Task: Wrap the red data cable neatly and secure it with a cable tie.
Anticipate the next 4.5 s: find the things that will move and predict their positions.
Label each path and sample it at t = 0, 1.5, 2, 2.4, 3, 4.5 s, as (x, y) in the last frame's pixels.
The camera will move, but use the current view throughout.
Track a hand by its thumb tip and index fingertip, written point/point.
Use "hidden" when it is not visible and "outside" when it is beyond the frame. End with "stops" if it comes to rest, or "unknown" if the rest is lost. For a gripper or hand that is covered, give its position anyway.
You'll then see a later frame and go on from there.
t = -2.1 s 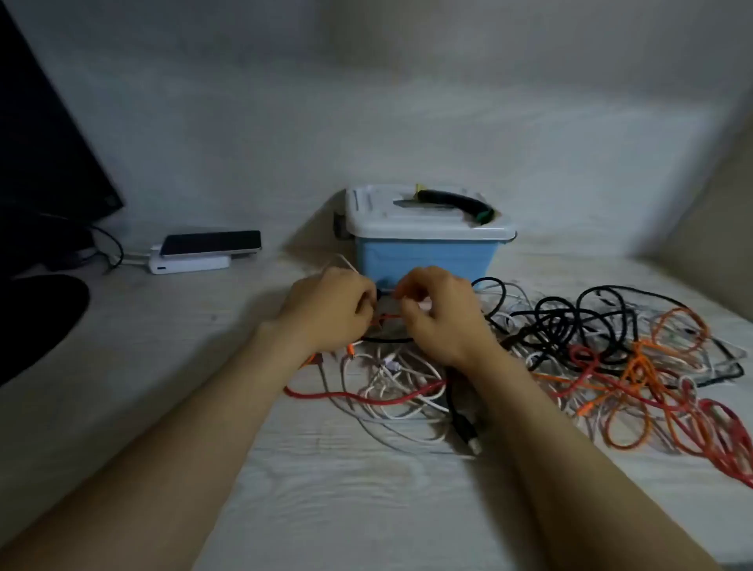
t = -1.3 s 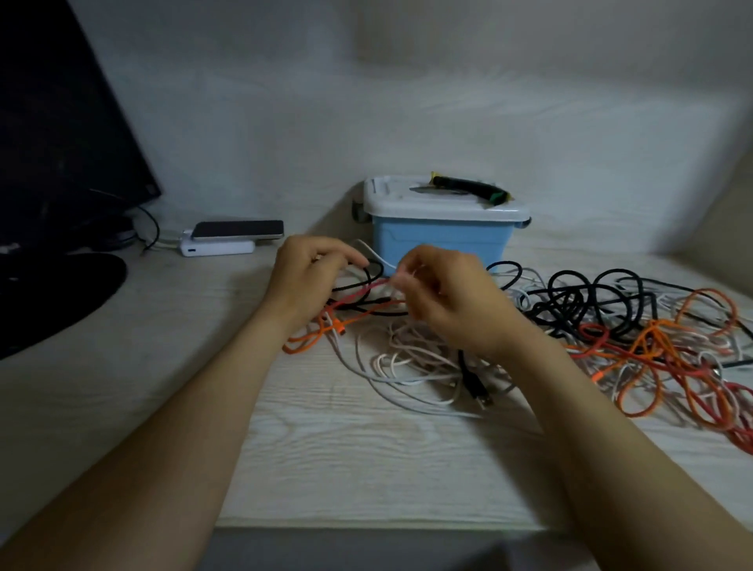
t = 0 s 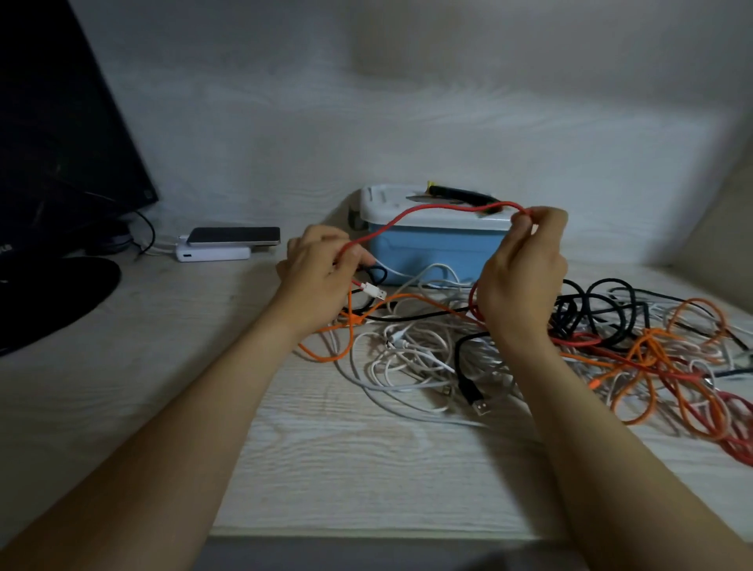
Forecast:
red data cable: (459, 208) (441, 220) (439, 228) (441, 235) (431, 284) (436, 327)
left hand: (358, 249)/(374, 263) (303, 271)/(334, 262) (306, 296)/(349, 261) (332, 280)/(343, 248) (308, 276)/(337, 233) (436, 306)/(435, 273)
right hand: (533, 220)/(527, 224) (498, 246)/(474, 185) (493, 234)/(490, 187) (481, 244)/(476, 194) (475, 253)/(462, 207) (446, 252)/(421, 222)

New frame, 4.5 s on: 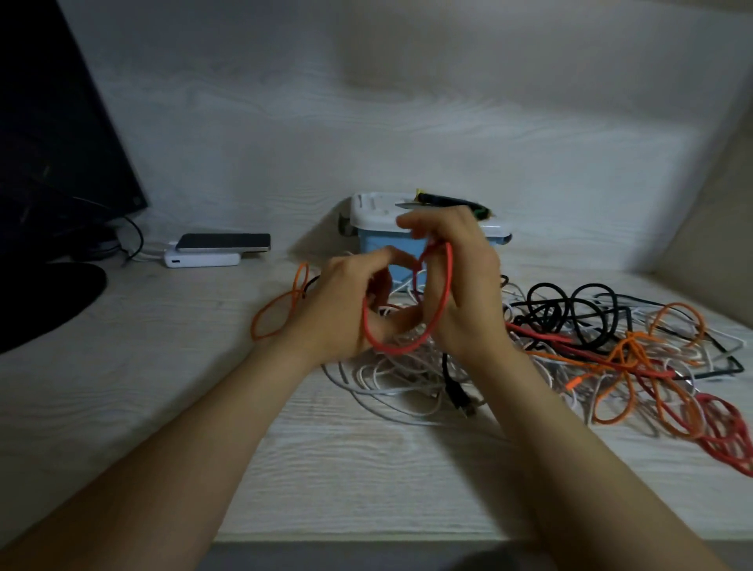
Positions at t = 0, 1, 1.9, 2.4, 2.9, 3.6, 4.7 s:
red data cable: (424, 330) (336, 270) (468, 370) (477, 343) (428, 267) (309, 253) (370, 238)
left hand: (424, 309)/(422, 276) (314, 196)/(316, 246) (494, 388)/(457, 356) unknown
right hand: (432, 255)/(408, 226) (483, 327)/(470, 321) (481, 336)/(478, 306) (494, 251)/(493, 220) (483, 269)/(487, 200) (482, 322)/(549, 267) (461, 332)/(479, 326)

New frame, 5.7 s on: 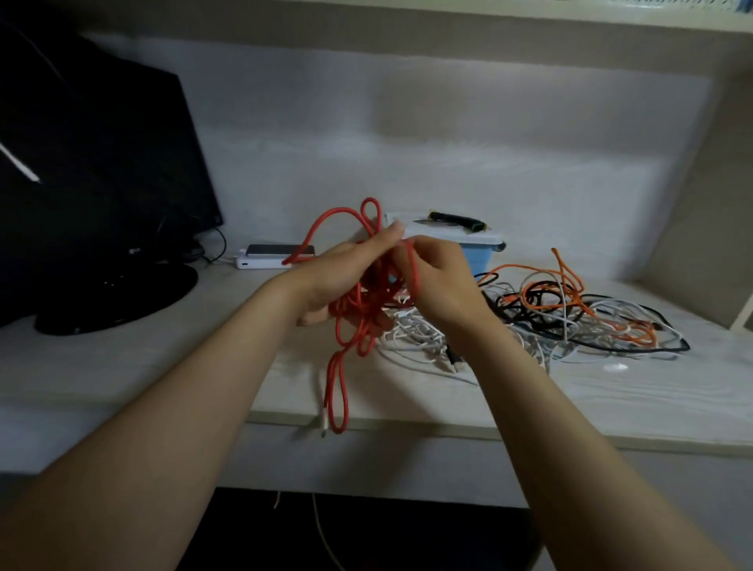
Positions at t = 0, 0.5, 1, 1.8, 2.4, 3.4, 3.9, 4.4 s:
red data cable: (362, 300) (333, 335) (342, 345) (436, 344) (412, 355) (400, 387) (364, 388) (387, 327)
left hand: (405, 225)/(411, 257) (372, 247)/(351, 324) (401, 234)/(414, 312) (383, 295)/(380, 309) (383, 269)/(384, 269) (366, 251)/(379, 244) (352, 236)/(362, 265) (383, 272)/(394, 291)
right hand: (394, 246)/(391, 278) (378, 366)/(366, 317) (370, 292)/(370, 303) (487, 281)/(463, 270) (428, 295)/(412, 315) (384, 352)/(376, 359) (361, 369)/(361, 395) (421, 298)/(403, 316)

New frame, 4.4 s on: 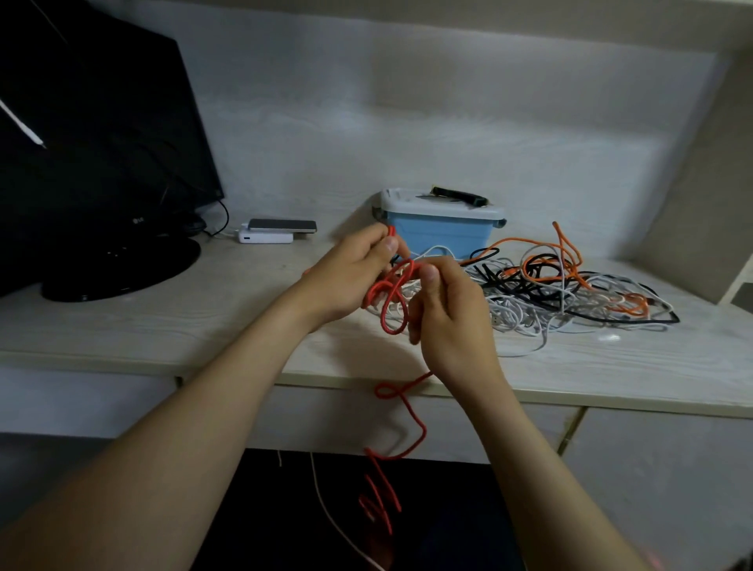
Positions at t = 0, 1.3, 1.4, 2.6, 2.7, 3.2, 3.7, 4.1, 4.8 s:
red data cable: (394, 292) (402, 267) (403, 269) (396, 281) (395, 285) (395, 284) (397, 267) (383, 274) (369, 241)
left hand: (391, 238)/(401, 257) (397, 271)/(397, 269) (405, 277)/(401, 278) (420, 295)/(400, 308) (426, 275)/(396, 302) (399, 230)/(389, 256) (390, 229)/(389, 244) (372, 213)/(400, 226) (384, 237)/(381, 252)
right hand: (428, 263)/(410, 281) (450, 270)/(451, 280) (466, 267)/(456, 281) (457, 247)/(429, 265) (439, 254)/(426, 246) (413, 285)/(410, 318) (405, 288)/(395, 287) (402, 292)/(391, 303) (409, 306)/(399, 270)

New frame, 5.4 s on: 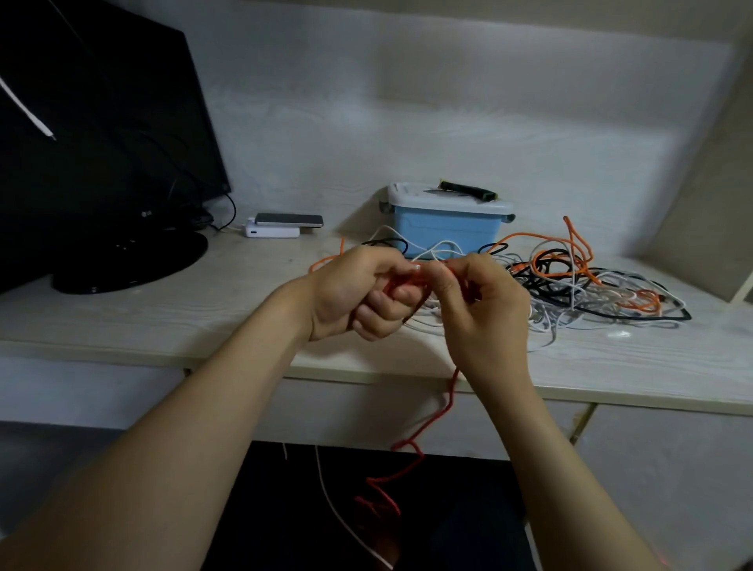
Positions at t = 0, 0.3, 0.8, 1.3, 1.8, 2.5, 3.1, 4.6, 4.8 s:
red data cable: (408, 286) (406, 294) (415, 287) (394, 270) (402, 303) (387, 260) (410, 297) (415, 278) (395, 270)
left hand: (413, 274)/(399, 294) (422, 253)/(404, 283) (430, 244)/(429, 263) (414, 231)/(408, 268) (419, 265)/(398, 291) (393, 238)/(406, 247) (419, 258)/(394, 291) (430, 247)/(428, 264) (404, 208)/(406, 235)
right hand: (436, 259)/(438, 280) (440, 258)/(415, 276) (456, 253)/(416, 265) (387, 358)/(377, 361) (430, 260)/(450, 275) (395, 326)/(378, 346) (457, 272)/(451, 259) (441, 271)/(423, 299) (401, 324)/(391, 336)

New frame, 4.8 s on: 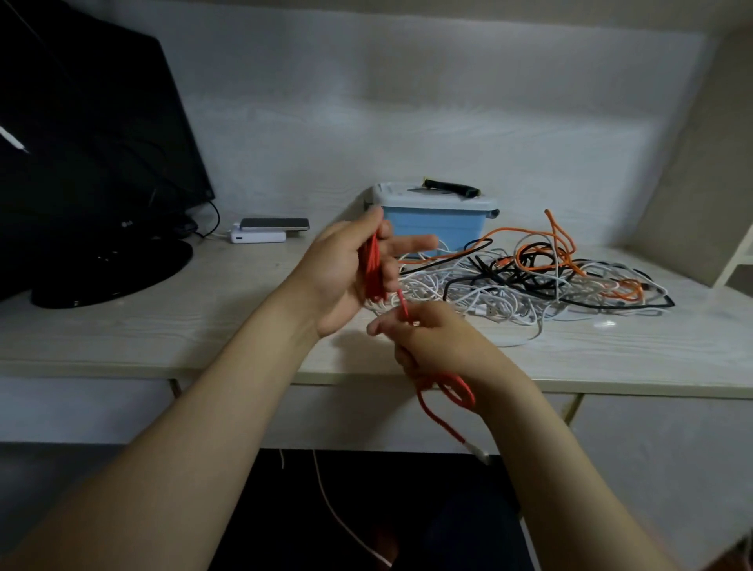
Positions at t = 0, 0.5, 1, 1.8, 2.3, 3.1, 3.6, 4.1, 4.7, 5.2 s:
red data cable: (376, 271) (345, 255) (368, 288) (386, 298) (385, 317) (365, 270) (361, 270) (384, 302) (386, 289) (391, 259)
left hand: (382, 208)/(385, 235) (368, 231)/(369, 248) (387, 273)/(392, 306) (394, 286)/(351, 280) (404, 279)/(358, 293) (345, 215)/(403, 239) (352, 232)/(382, 246) (393, 275)/(401, 315) (396, 214)/(391, 268) (401, 231)/(397, 247)
right hand: (386, 324)/(376, 336) (368, 368)/(355, 315) (500, 242)/(451, 231) (426, 261)/(425, 261) (455, 295)/(447, 263) (376, 351)/(384, 321) (400, 298)/(377, 298) (403, 261)/(416, 272) (404, 267)/(398, 244) (398, 237)/(382, 217)

